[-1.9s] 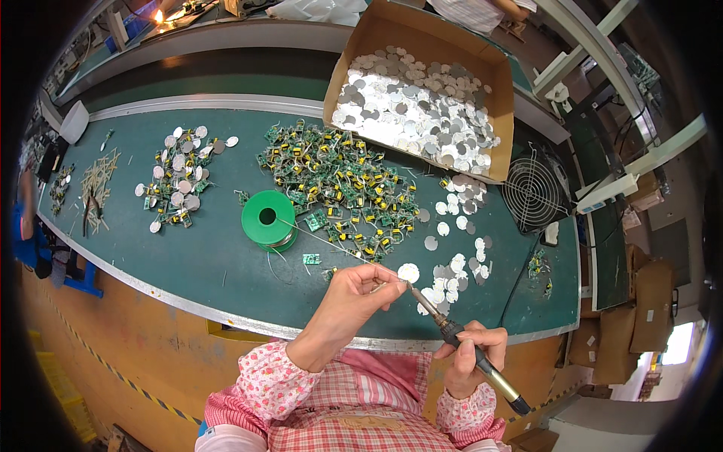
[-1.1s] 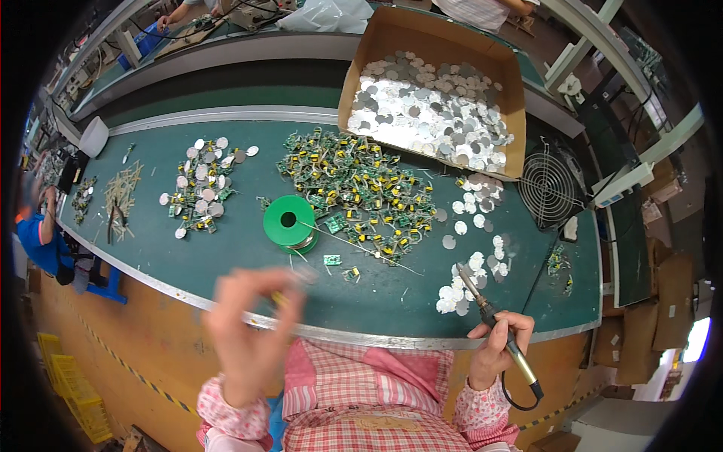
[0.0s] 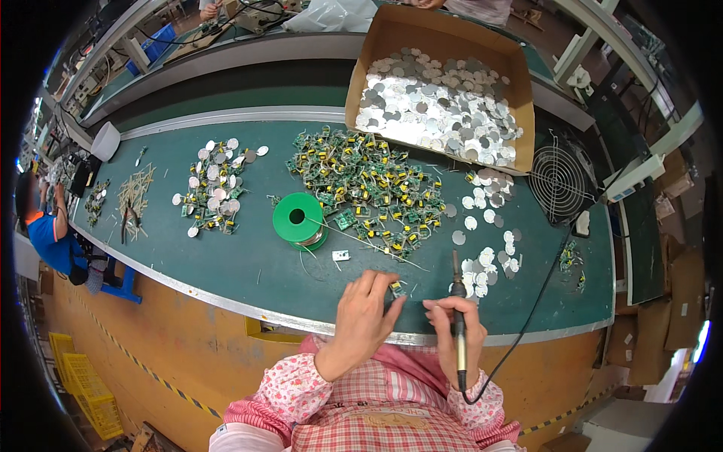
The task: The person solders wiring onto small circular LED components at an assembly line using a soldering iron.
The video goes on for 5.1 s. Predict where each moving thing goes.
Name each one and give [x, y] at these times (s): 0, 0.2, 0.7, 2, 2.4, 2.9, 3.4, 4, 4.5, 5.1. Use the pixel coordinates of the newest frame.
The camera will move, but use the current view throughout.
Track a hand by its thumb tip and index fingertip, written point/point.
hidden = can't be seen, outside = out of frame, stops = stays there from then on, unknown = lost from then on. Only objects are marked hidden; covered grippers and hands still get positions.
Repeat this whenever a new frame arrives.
soldering iron: [459, 311] [457, 311] [469, 312] [475, 295] [487, 302] [483, 306] [482, 307] [490, 317] [471, 340] [490, 325]
small green circuit board: [396, 289] [415, 303] [415, 310] [406, 303] [410, 310] [413, 309] [412, 310] hidden hidden hidden
white round LED disc: hidden hidden hidden [453, 292] [453, 300] [446, 307] [445, 308] [441, 288] [439, 277] [438, 282]
left hand: [396, 299]/[393, 277] [415, 312]/[413, 286] [413, 314]/[422, 295] [420, 309]/[420, 301] [430, 310]/[428, 306] [431, 310]/[430, 303] [431, 309]/[436, 298] [426, 289]/[429, 286] [424, 278]/[426, 274] [422, 283]/[427, 280]
right hand: [437, 307]/[444, 301] [425, 306]/[439, 297] [436, 307]/[453, 301] [455, 293]/[466, 282] [459, 296]/[473, 288] [449, 307]/[464, 300] [449, 306]/[463, 302] [474, 318]/[488, 302] [466, 338]/[475, 327] [478, 320]/[488, 308]

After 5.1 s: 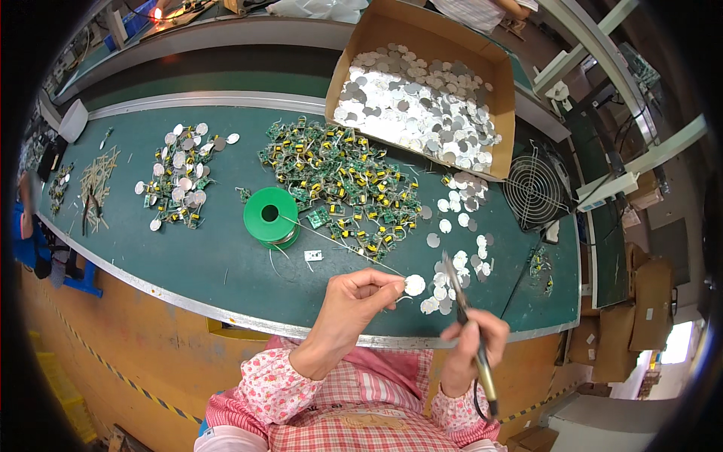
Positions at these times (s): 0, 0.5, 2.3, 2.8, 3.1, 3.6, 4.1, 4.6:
soldering iron: [469, 328] [449, 308] [462, 340] [453, 342] [466, 342] [471, 334] [477, 330] [442, 317]
small green circuit board: hidden [395, 327] [377, 285] [374, 290] [369, 298] hidden hidden hidden
white round LED disc: [415, 285] [419, 307] [407, 266] [404, 272] [398, 280] [200, 197] stops
small green circuit board: [313, 255] [313, 255] [313, 255] [313, 255] [313, 255] [313, 255] [359, 287] [397, 310]
left hand: [400, 285]/[404, 282] [413, 328]/[411, 325] [399, 275]/[400, 274] [396, 281]/[397, 279] [391, 291]/[391, 289] [182, 217]/[171, 200] [327, 281]/[333, 265] [406, 323]/[400, 303]
right hand: [457, 324]/[466, 311] [428, 305]/[443, 293] [458, 336]/[465, 324] [449, 338]/[456, 328] [470, 342]/[475, 329] [474, 328]/[476, 320] [478, 324]/[478, 315] [398, 326]/[429, 305]

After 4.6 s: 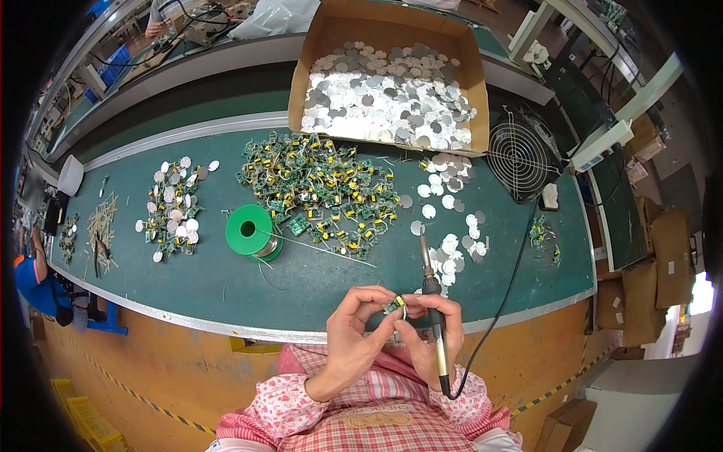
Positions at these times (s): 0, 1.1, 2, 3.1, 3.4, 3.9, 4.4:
soldering iron: [435, 307] [450, 273] [440, 296] [443, 300] [443, 297] [449, 294] [445, 336]
small green circuit board: [394, 305] [367, 307] [374, 305] hidden hidden hidden hidden
white round LED disc: hidden [434, 267] [410, 295] [412, 300] [412, 300] [400, 287] [393, 273]
left hand: [399, 317]/[389, 298] [388, 306]/[390, 301] [398, 302]/[395, 297] [399, 301]/[403, 295] [400, 300]/[403, 294] [388, 290]/[391, 285] [379, 276]/[381, 272]
right hand: [391, 321]/[419, 297] [433, 272]/[441, 262] [414, 293]/[422, 285] [417, 298]/[427, 292] [417, 298]/[428, 292] [429, 293]/[438, 280] [441, 332]/[446, 318]

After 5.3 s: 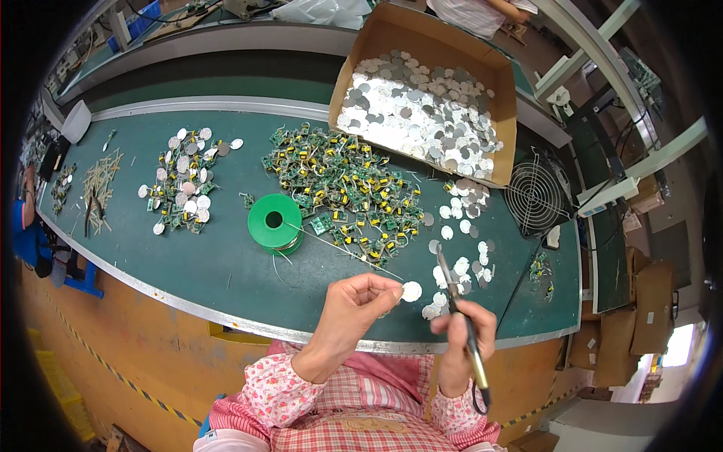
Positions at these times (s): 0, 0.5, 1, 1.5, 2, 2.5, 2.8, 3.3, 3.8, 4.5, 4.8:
soldering iron: [461, 319] [454, 309] [451, 311] [450, 309] [468, 344] [456, 344] [446, 348] [519, 352] [585, 378] [468, 317] [430, 303]
small green circuit board: hidden hidden [386, 319] [385, 319] [378, 288] [371, 291] [367, 292] [424, 326] hidden hidden hidden
white round LED disc: [411, 292] [422, 309] [419, 315] [418, 314] [409, 272] [403, 272] [399, 273] [453, 318] hidden hidden hidden
round silver-white LED disc: hidden hidden hidden hidden hidden hidden hidden hidden hidden [443, 309] [412, 308]
left hand: [398, 291]/[400, 289] [411, 317]/[408, 314] [406, 319]/[400, 320] [405, 322]/[404, 315] [399, 285]/[400, 282] unknown
right hand: [451, 318]/[460, 304] [431, 309]/[447, 297] [427, 314]/[441, 303] [425, 314]/[439, 301] [470, 345]/[469, 337] [452, 344]/[456, 337] [444, 347]/[448, 339] [528, 379]/[528, 360] [585, 389]/[587, 377] [446, 309]/[459, 301] [410, 310]/[420, 295]

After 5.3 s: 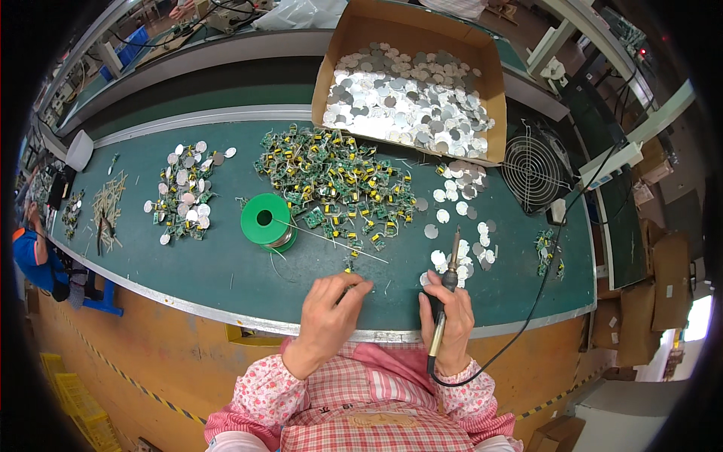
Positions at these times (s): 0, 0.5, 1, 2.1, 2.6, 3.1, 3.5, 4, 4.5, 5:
soldering iron: [446, 294] [423, 310] [421, 309] [583, 310] [550, 278] [503, 307] [462, 311] [460, 310] [451, 315] [462, 333]
small green circuit board: hidden [363, 302] [378, 306] hidden hidden hidden hidden hidden [360, 294] [360, 294]
small green circuit board: hidden hidden hidden hidden [540, 265] [478, 295] [438, 295] stops
left hand: [357, 295]/[366, 283] [371, 304]/[362, 289] [373, 314]/[378, 294] [370, 290]/[372, 285] [363, 289]/[368, 287] [373, 292]/[378, 277] [378, 294]/[385, 284] [395, 295]/[398, 289] [420, 320]/[423, 312] [425, 347]/[425, 340]
right hand: [425, 297]/[429, 285] [401, 312]/[406, 300] [396, 311]/[403, 300] [568, 297]/[578, 294] [532, 269]/[553, 263] [479, 302]/[495, 296] [435, 311]/[449, 306] [431, 314]/[443, 306] [428, 318]/[436, 312] [438, 342]/[447, 337]

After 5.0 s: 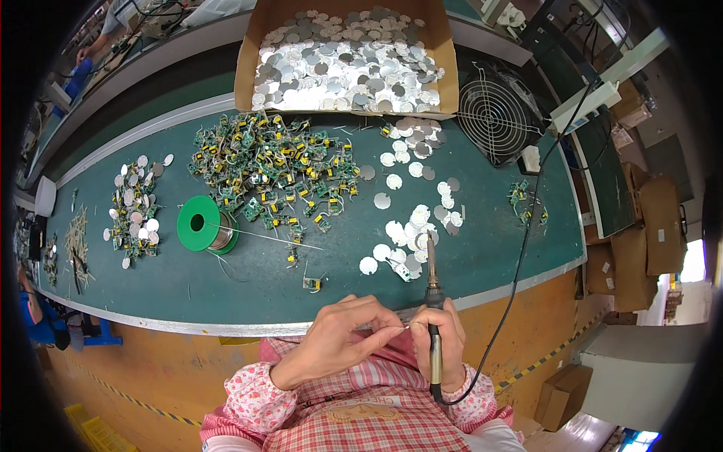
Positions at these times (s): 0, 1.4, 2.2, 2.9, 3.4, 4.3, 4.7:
soldering iron: [434, 311] [425, 268] [426, 276] [425, 279] [420, 283] [412, 306] [411, 301]
small green circuit board: [401, 271] [380, 266] [385, 272] [383, 273] [380, 280] [374, 298] [372, 302]
left hand: [393, 332]/[392, 325] [361, 272]/[365, 274] [374, 282]/[369, 275] [372, 281]/[367, 274] [371, 290]/[371, 287] [361, 307]/[359, 302] [358, 310]/[356, 305]
right hand: [409, 323]/[417, 317] [383, 275]/[408, 252] [386, 281]/[408, 267] [385, 283]/[406, 268] [385, 291]/[398, 287] [383, 306]/[392, 304] [380, 308]/[394, 304]

